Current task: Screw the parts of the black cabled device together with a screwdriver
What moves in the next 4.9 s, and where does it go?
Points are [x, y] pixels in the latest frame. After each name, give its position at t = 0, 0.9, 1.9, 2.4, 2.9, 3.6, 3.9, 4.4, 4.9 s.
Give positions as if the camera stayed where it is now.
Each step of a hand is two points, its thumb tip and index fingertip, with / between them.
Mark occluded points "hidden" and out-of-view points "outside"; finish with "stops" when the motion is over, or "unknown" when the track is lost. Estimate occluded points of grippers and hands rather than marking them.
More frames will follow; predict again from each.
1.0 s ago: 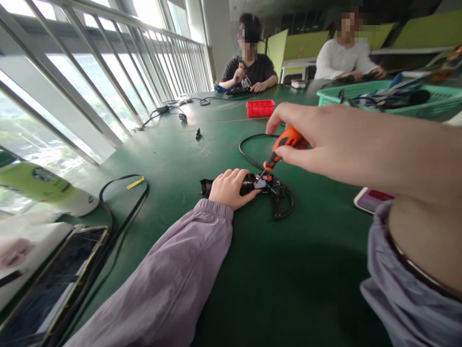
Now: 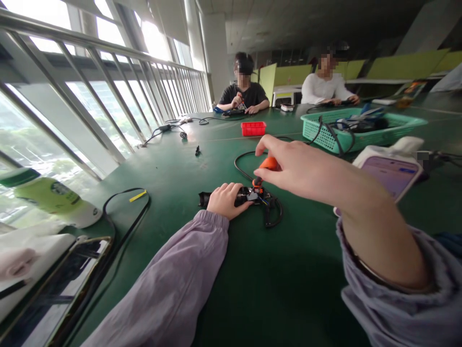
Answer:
orange and black screwdriver: [263, 172] [265, 176] [290, 215] [293, 219] [294, 215] [295, 221] [293, 224] [295, 219] [293, 217]
right hand: [260, 172]/[260, 164] [258, 166]/[266, 170] [293, 221]/[290, 207] [293, 226]/[297, 210] [292, 225]/[298, 209] [290, 230]/[295, 214] [289, 231]/[295, 216] [290, 228]/[294, 212] [289, 227]/[294, 211]

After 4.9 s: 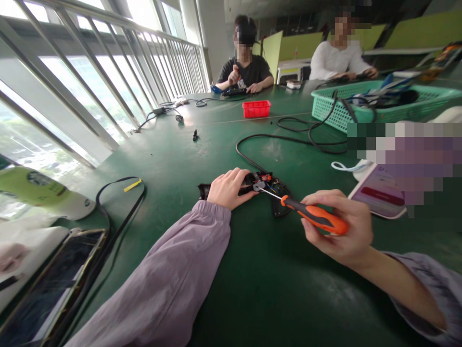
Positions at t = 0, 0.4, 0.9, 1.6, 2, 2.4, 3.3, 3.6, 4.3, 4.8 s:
orange and black screwdriver: [306, 210] [307, 209] [308, 211] [315, 211] [315, 212] [316, 211] [315, 202] [314, 206] stops
right hand: [300, 221]/[309, 203] [301, 220]/[312, 200] [302, 221]/[312, 204] [313, 209]/[310, 210] [314, 209]/[311, 214] [315, 208]/[312, 212] [308, 210]/[321, 192] [306, 209]/[315, 198] [305, 209]/[316, 206] [306, 210]/[314, 200]

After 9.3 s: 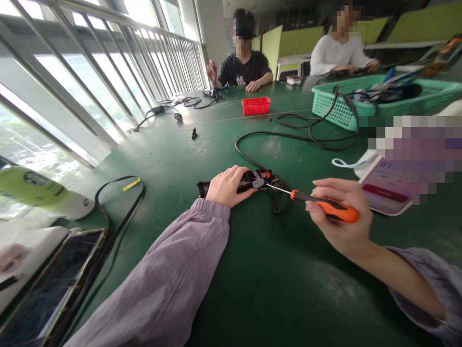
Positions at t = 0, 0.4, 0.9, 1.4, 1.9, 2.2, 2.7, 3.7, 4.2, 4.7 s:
orange and black screwdriver: [316, 202] [315, 206] [314, 200] [314, 197] [314, 206] [313, 201] [315, 204] [296, 234] [291, 241] [290, 241]
black cabled device: [243, 181] [242, 181] [242, 181] [242, 181] [242, 181] [242, 181] [243, 180] [237, 185] [164, 200] [131, 197]
left hand: [256, 189]/[249, 173] [255, 189]/[249, 173] [256, 189]/[249, 172] [255, 189]/[249, 173] [255, 189]/[249, 173] [255, 188]/[249, 172] [256, 188]/[249, 172] [240, 190]/[231, 182] [173, 203]/[156, 197] [136, 201]/[117, 197]
right hand: [306, 203]/[311, 197] [305, 206]/[312, 193] [306, 206]/[317, 187] [306, 206]/[320, 185] [303, 208]/[312, 189] [304, 208]/[317, 186] [304, 206]/[313, 186] [291, 244]/[284, 237] [289, 257]/[278, 246] [289, 255]/[278, 245]

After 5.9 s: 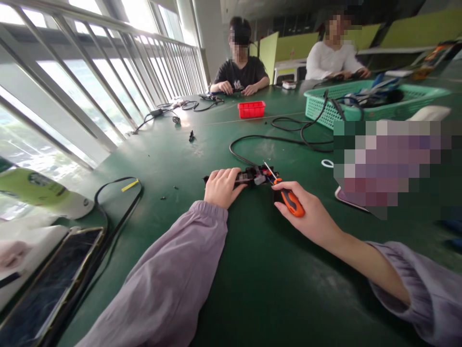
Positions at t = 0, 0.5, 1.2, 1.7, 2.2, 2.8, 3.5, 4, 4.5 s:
orange and black screwdriver: [285, 194] [282, 198] [280, 198] [285, 193] [285, 189] [276, 203] stops
black cabled device: [242, 177] [238, 178] [238, 178] [238, 178] [238, 178] [229, 182] stops
small black screw: [163, 198] [163, 198] [157, 207] hidden hidden hidden hidden hidden hidden
left hand: [245, 184]/[240, 173] [194, 183]/[201, 173] [149, 216]/[159, 208] [225, 214]/[233, 212] [244, 198]/[246, 199] [234, 185]/[237, 182] [235, 182]/[240, 180] [239, 181]/[244, 180] [239, 181]/[247, 179]
right hand: [278, 205]/[276, 191] [279, 210]/[271, 195] [279, 211]/[271, 197] [279, 206]/[273, 192] [280, 202]/[277, 187] [273, 215]/[265, 201] stops

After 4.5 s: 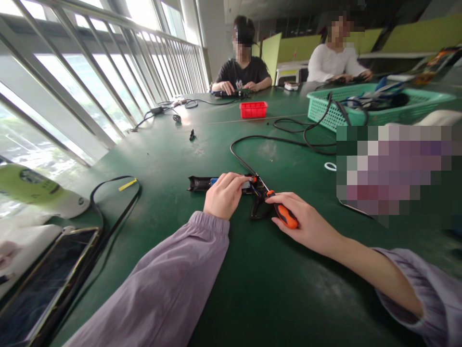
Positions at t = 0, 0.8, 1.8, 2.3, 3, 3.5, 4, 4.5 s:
orange and black screwdriver: [279, 207] [278, 206] [280, 205] [284, 202] [287, 139] [287, 150] stops
left hand: [242, 183]/[250, 181] [251, 185]/[252, 187] [253, 187]/[251, 190] [245, 190]/[247, 185] [244, 187]/[235, 180] stops
right hand: [277, 220]/[267, 205] [276, 219]/[267, 205] [276, 219]/[268, 204] [277, 214]/[272, 201] [285, 120]/[294, 139] [287, 126]/[292, 145] [283, 132]/[292, 149] [283, 132]/[291, 150]

